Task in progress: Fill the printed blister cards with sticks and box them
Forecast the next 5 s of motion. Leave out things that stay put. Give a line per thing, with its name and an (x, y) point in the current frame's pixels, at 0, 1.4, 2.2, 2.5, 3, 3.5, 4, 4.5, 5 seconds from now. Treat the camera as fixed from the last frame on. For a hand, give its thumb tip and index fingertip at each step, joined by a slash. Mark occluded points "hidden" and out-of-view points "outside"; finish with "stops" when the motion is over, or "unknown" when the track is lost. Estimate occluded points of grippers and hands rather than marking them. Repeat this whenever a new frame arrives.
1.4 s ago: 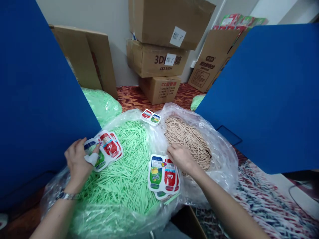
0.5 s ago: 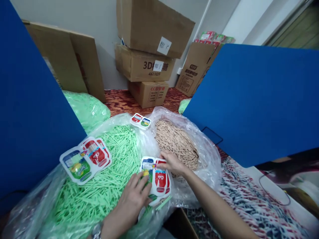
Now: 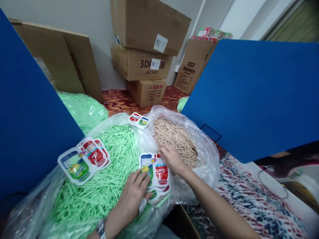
red and green printed pouch: (154, 170) (142, 171) (141, 172) (143, 172) (141, 166) (139, 164) (137, 164) (132, 163) (116, 182)
bunch of brown sticks: hidden hidden hidden (168, 128) (165, 129) (160, 138) (147, 152) hidden hidden
left hand: (150, 191)/(152, 178) (150, 179)/(149, 175) (150, 180)/(150, 177) (151, 179)/(151, 174) (149, 170)/(149, 168) (144, 166)/(143, 169) (141, 165)/(140, 172) (140, 167)/(139, 165) (127, 181)/(126, 188)
right hand: (160, 152)/(160, 153) (158, 129)/(160, 128) (160, 130)/(160, 127) (166, 128)/(166, 134) (164, 133)/(160, 134) (156, 144)/(151, 143) (148, 152)/(143, 149) (143, 157)/(135, 147) (122, 178)/(129, 178)

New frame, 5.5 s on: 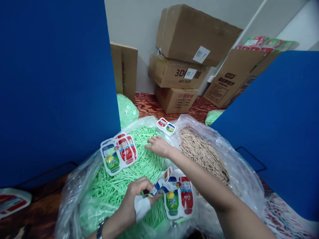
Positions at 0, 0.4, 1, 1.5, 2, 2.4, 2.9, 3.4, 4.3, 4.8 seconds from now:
red and green printed pouch: (160, 183) (160, 179) (159, 177) (152, 167) (154, 166) (153, 164) (154, 162) (140, 165) (121, 149) (121, 150)
red and green printed pouch: (179, 197) (179, 197) (179, 197) (179, 197) (179, 197) (179, 197) (179, 197) (179, 197) (178, 191) (181, 175)
bunch of green sticks: hidden hidden (150, 139) (176, 127) (169, 144) (157, 154) hidden hidden hidden hidden
left hand: (159, 192)/(150, 199) (159, 189)/(150, 196) (156, 186)/(148, 191) (151, 175)/(144, 180) (155, 172)/(149, 177) (154, 170)/(151, 173) (151, 168)/(149, 170) (129, 165)/(131, 166) (132, 162)/(130, 153) (154, 177)/(152, 160)
right hand: (151, 148)/(148, 147) (148, 147)/(148, 147) (149, 142)/(147, 143) (175, 128)/(171, 129) (166, 148)/(160, 148) (161, 156)/(155, 147) (165, 152)/(160, 135) (146, 155)/(150, 153) (183, 181)/(185, 172) (188, 163)/(188, 165)

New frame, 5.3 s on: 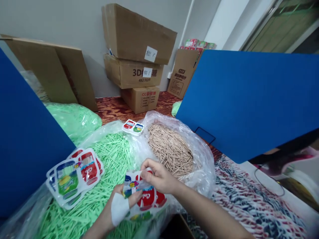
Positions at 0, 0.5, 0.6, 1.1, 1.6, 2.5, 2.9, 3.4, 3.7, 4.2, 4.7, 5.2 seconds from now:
red and green printed pouch: (140, 191) (115, 164) (118, 169) (133, 175) (135, 178) (130, 181) (129, 183) (132, 179) (133, 177) (135, 173) (133, 172) (116, 180)
bunch of brown sticks: hidden hidden hidden hidden hidden hidden hidden (164, 141) (163, 136) (154, 140) (142, 158) hidden
left hand: (141, 189)/(141, 192) (118, 165)/(116, 163) (121, 168)/(119, 165) (138, 183)/(135, 188) (144, 185)/(141, 188) (140, 185)/(139, 186) (139, 185)/(140, 185) (143, 182)/(142, 182) (143, 179)/(141, 181) (142, 176)/(139, 181) (139, 172)/(134, 181) (131, 178)/(129, 179)
right hand: (142, 172)/(142, 172) (140, 167)/(139, 151) (142, 160)/(142, 148) (134, 176)/(134, 176) (132, 170)/(142, 172) (152, 139)/(154, 136) (154, 137)/(157, 136) (162, 140)/(163, 145) (162, 138)/(161, 141) (150, 146)/(144, 148) (144, 156)/(139, 143) (127, 168)/(117, 158)

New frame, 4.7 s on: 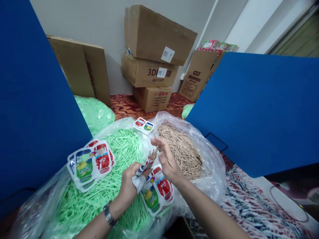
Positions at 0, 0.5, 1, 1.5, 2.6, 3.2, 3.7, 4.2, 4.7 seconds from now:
red and green printed pouch: (145, 168) (133, 171) (111, 165) (81, 159) (86, 160) (95, 159) (102, 164) (119, 169) (118, 170)
bunch of green sticks: hidden hidden hidden hidden hidden (123, 159) (129, 152) (136, 144) (130, 152)
left hand: (148, 170)/(143, 177) (141, 174)/(139, 174) (113, 168)/(114, 169) (92, 165)/(88, 168) (94, 164)/(93, 165) (100, 165)/(100, 163) (107, 170)/(106, 172) (121, 175)/(115, 183) (119, 175)/(117, 182)
right hand: (157, 154)/(153, 142) (140, 164)/(132, 153) (109, 160)/(113, 159) (109, 184)/(119, 174) (116, 180)/(120, 177) (121, 164)/(120, 167) (126, 154)/(125, 154) (129, 148)/(125, 148) (124, 155)/(119, 153)

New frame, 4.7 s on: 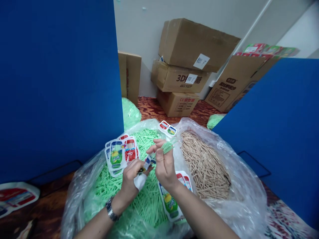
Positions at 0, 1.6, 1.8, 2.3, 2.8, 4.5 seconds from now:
red and green printed pouch: (149, 163) (126, 153) (123, 153) (126, 152) stops
red and green printed pouch: (176, 195) (176, 195) (176, 193) (179, 170) (168, 174) (167, 173)
left hand: (148, 168)/(146, 173) (125, 150)/(121, 145) (122, 148)/(113, 139) (137, 158)/(132, 146) (171, 183)/(170, 170) (176, 183)/(174, 182)
right hand: (159, 150)/(155, 148) (171, 165)/(169, 158) (180, 182)/(181, 170) (187, 163)/(189, 167) (179, 171)/(175, 172) (192, 144)/(193, 146)

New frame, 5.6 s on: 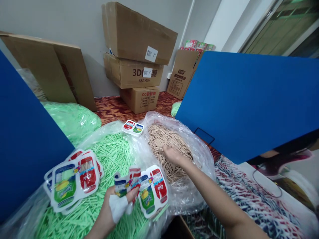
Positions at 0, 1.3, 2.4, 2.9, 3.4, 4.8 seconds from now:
red and green printed pouch: (128, 184) (132, 184) (98, 183) (71, 183) (76, 183) (79, 180)
bunch of brown sticks: (164, 146) (156, 149) hidden hidden hidden hidden
left hand: (139, 187)/(136, 190) (142, 188)/(137, 194) (106, 183)/(106, 183) (81, 187)/(67, 201) (88, 188)/(72, 204) (90, 183)/(83, 193)
right hand: (164, 153)/(164, 151) (151, 152)/(147, 153) (91, 180)/(106, 175) (106, 219)/(107, 187) (110, 205)/(114, 196) (120, 164)/(119, 168)

